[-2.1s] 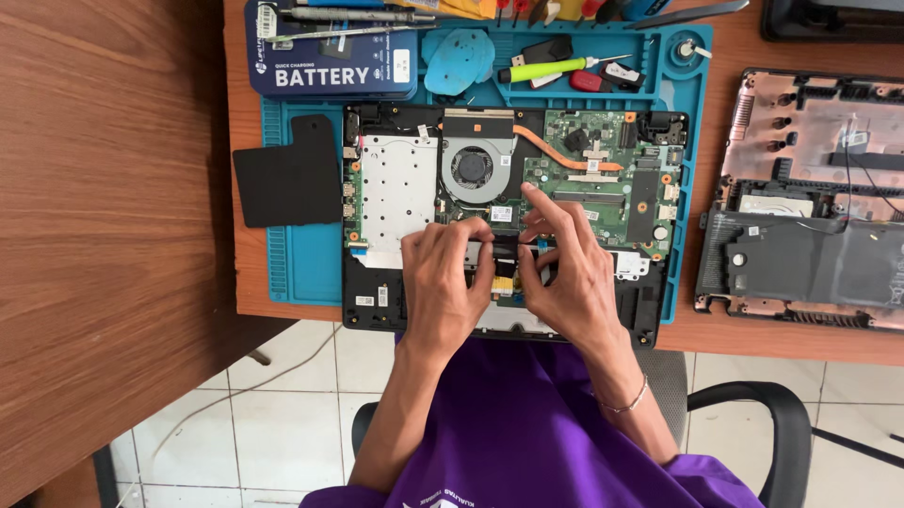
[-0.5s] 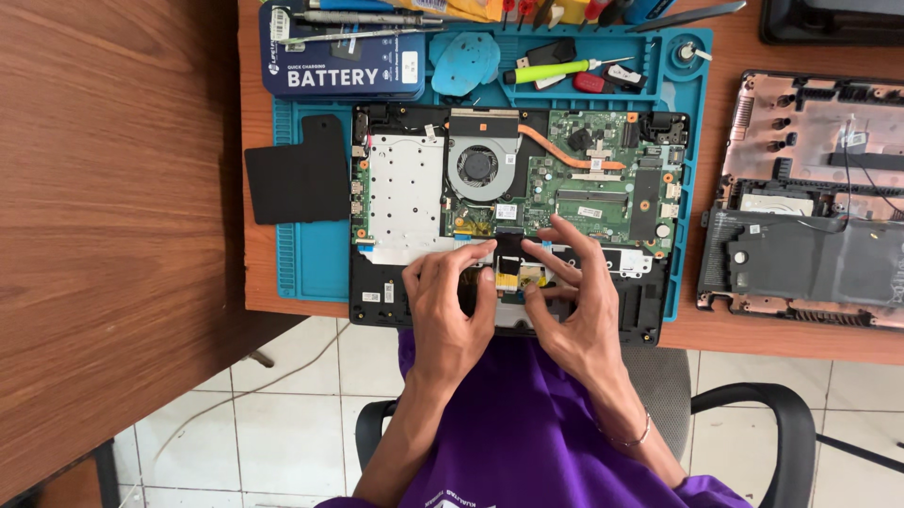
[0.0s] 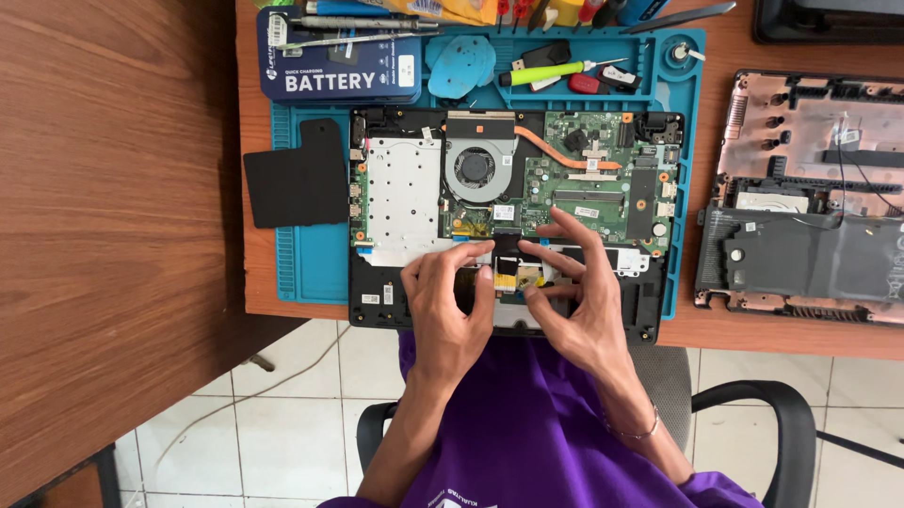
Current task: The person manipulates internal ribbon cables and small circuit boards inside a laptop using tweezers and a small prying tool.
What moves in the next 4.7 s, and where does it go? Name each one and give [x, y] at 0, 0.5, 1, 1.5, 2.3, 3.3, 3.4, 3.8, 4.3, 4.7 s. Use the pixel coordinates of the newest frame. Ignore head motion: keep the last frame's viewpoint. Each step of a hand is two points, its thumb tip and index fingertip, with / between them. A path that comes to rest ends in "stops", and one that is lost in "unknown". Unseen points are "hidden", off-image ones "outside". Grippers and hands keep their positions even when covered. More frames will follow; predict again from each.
right hand: [535, 290]/[556, 210] [529, 293]/[554, 212] [526, 290]/[552, 212] [525, 293]/[552, 214] [523, 294]/[553, 214] [517, 298]/[551, 214] stops

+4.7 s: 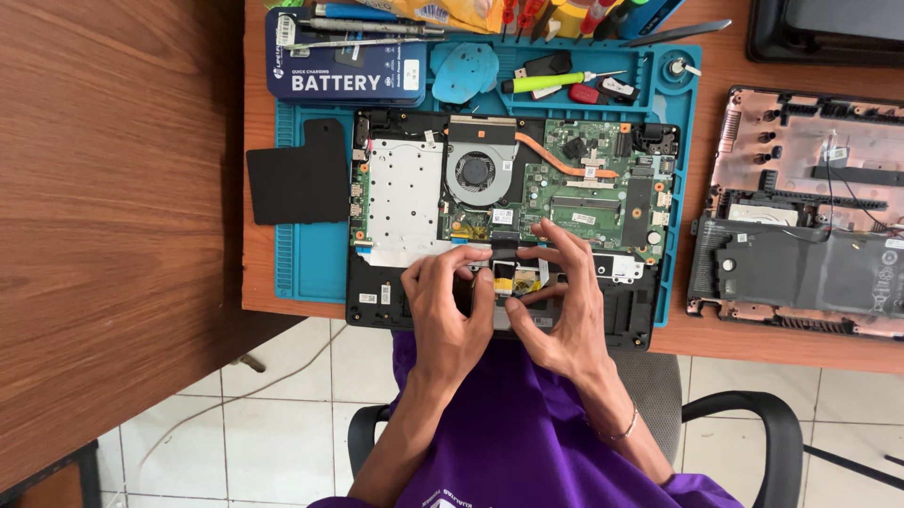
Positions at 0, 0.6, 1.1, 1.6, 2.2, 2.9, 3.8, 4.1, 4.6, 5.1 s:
left hand: [488, 273]/[482, 253] [486, 273]/[479, 259] [482, 273]/[474, 252] [486, 273]/[476, 252] [485, 271]/[474, 252] [488, 273]/[476, 254] [490, 275]/[472, 246] [489, 270]/[474, 237] stops

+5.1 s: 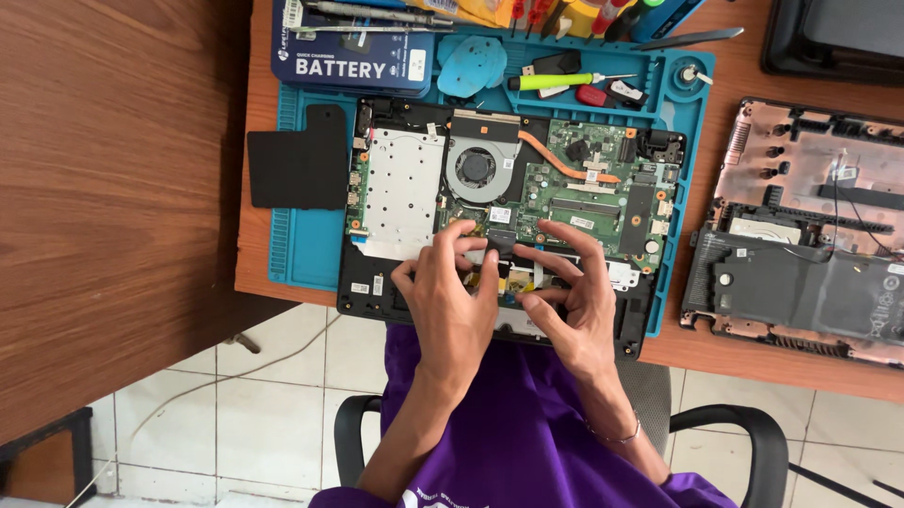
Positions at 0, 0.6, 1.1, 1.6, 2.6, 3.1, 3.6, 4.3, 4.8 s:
black ribbon cable: [501, 250] [501, 251] [503, 253] [504, 254] [505, 269] [503, 277] [501, 252] stops
left hand: [494, 255]/[473, 225] [487, 254]/[470, 221] [490, 257]/[473, 223] [491, 259]/[476, 224] [486, 282]/[489, 267] [480, 282]/[491, 273] [437, 274]/[440, 251] [472, 295]/[476, 274] [475, 290]/[480, 275]
right hand: [525, 296]/[551, 229] [525, 295]/[550, 228] [527, 297]/[550, 231] [531, 297]/[555, 231] [547, 287]/[553, 241] [542, 290]/[546, 241] [541, 286]/[535, 262] [540, 286]/[532, 270] [541, 306]/[538, 278]

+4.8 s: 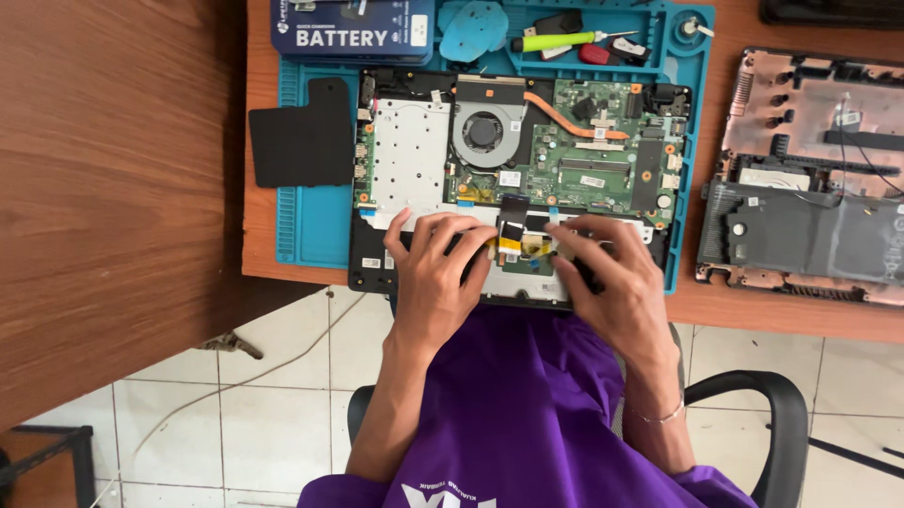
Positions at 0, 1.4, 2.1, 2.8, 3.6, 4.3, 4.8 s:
left hand: [488, 250]/[493, 233] [498, 257]/[500, 245] [550, 273]/[563, 251] [551, 260]/[556, 253] [552, 258]/[549, 248] [538, 250]/[539, 246] [498, 178]/[502, 174]
right hand: [557, 260]/[553, 229] [594, 278]/[611, 241] [585, 283]/[591, 251] [580, 278]/[587, 254] [577, 276]/[584, 254] [602, 251]/[609, 221] [670, 43]/outside

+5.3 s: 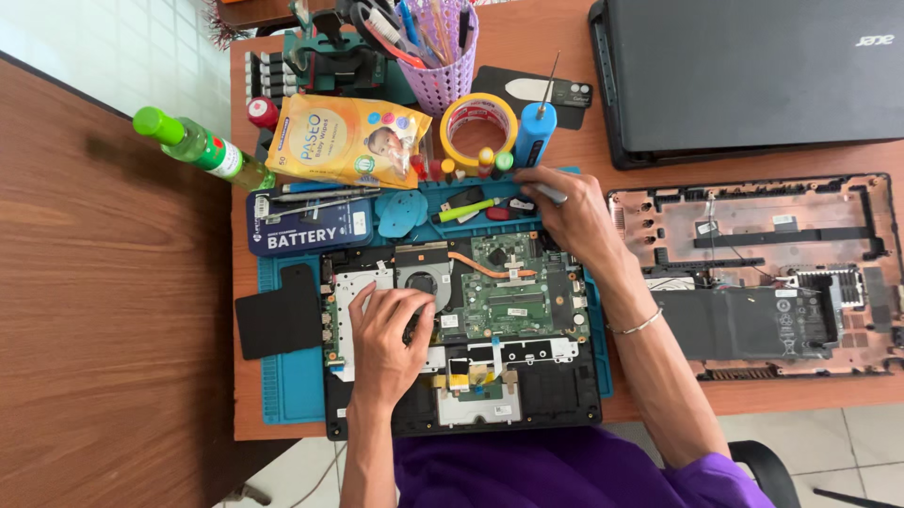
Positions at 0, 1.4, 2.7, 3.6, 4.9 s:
metal tweezers: [549, 192] [494, 364] [478, 398] [479, 396] [484, 391]
left hand: [431, 305]/[429, 302] [488, 376]/[483, 362] [457, 412]/[455, 400] [458, 408]/[455, 398] [467, 402]/[457, 398]
right hand: [522, 184]/[516, 172] [509, 364]/[503, 351] [535, 386]/[528, 370] [534, 384]/[527, 369] [527, 385]/[526, 371]

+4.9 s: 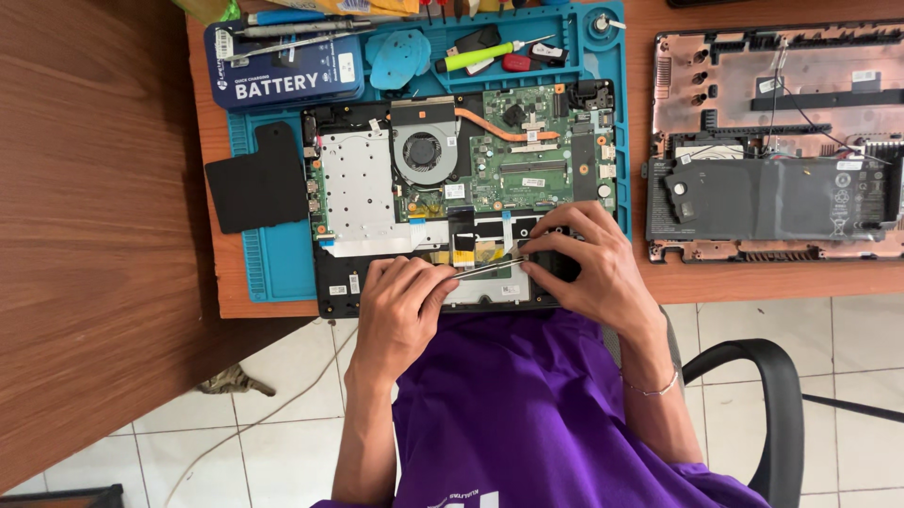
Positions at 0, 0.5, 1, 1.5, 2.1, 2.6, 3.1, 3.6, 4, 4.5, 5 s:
metal tweezers: [477, 270] [463, 268] [463, 268] [463, 266] [438, 244] [458, 243] [466, 241] [466, 238] [461, 234] [426, 235] [456, 237]
left hand: [458, 280]/[447, 275] [437, 281]/[430, 276] [437, 281]/[430, 276] [435, 279]/[428, 275] [448, 285]/[418, 252] [452, 259]/[435, 242] [451, 258]/[435, 242] [447, 252]/[435, 241] [449, 247]/[436, 238] [422, 268]/[411, 236] [446, 253]/[432, 240]
right hand: [526, 265]/[526, 249] [523, 261]/[527, 247] [527, 242]/[529, 234] [526, 233]/[528, 222] [515, 271]/[510, 221] [512, 268]/[505, 231] [501, 243]/[505, 233] [504, 232]/[506, 221] [491, 252]/[498, 227] [492, 239]/[497, 231] [489, 259]/[484, 238]

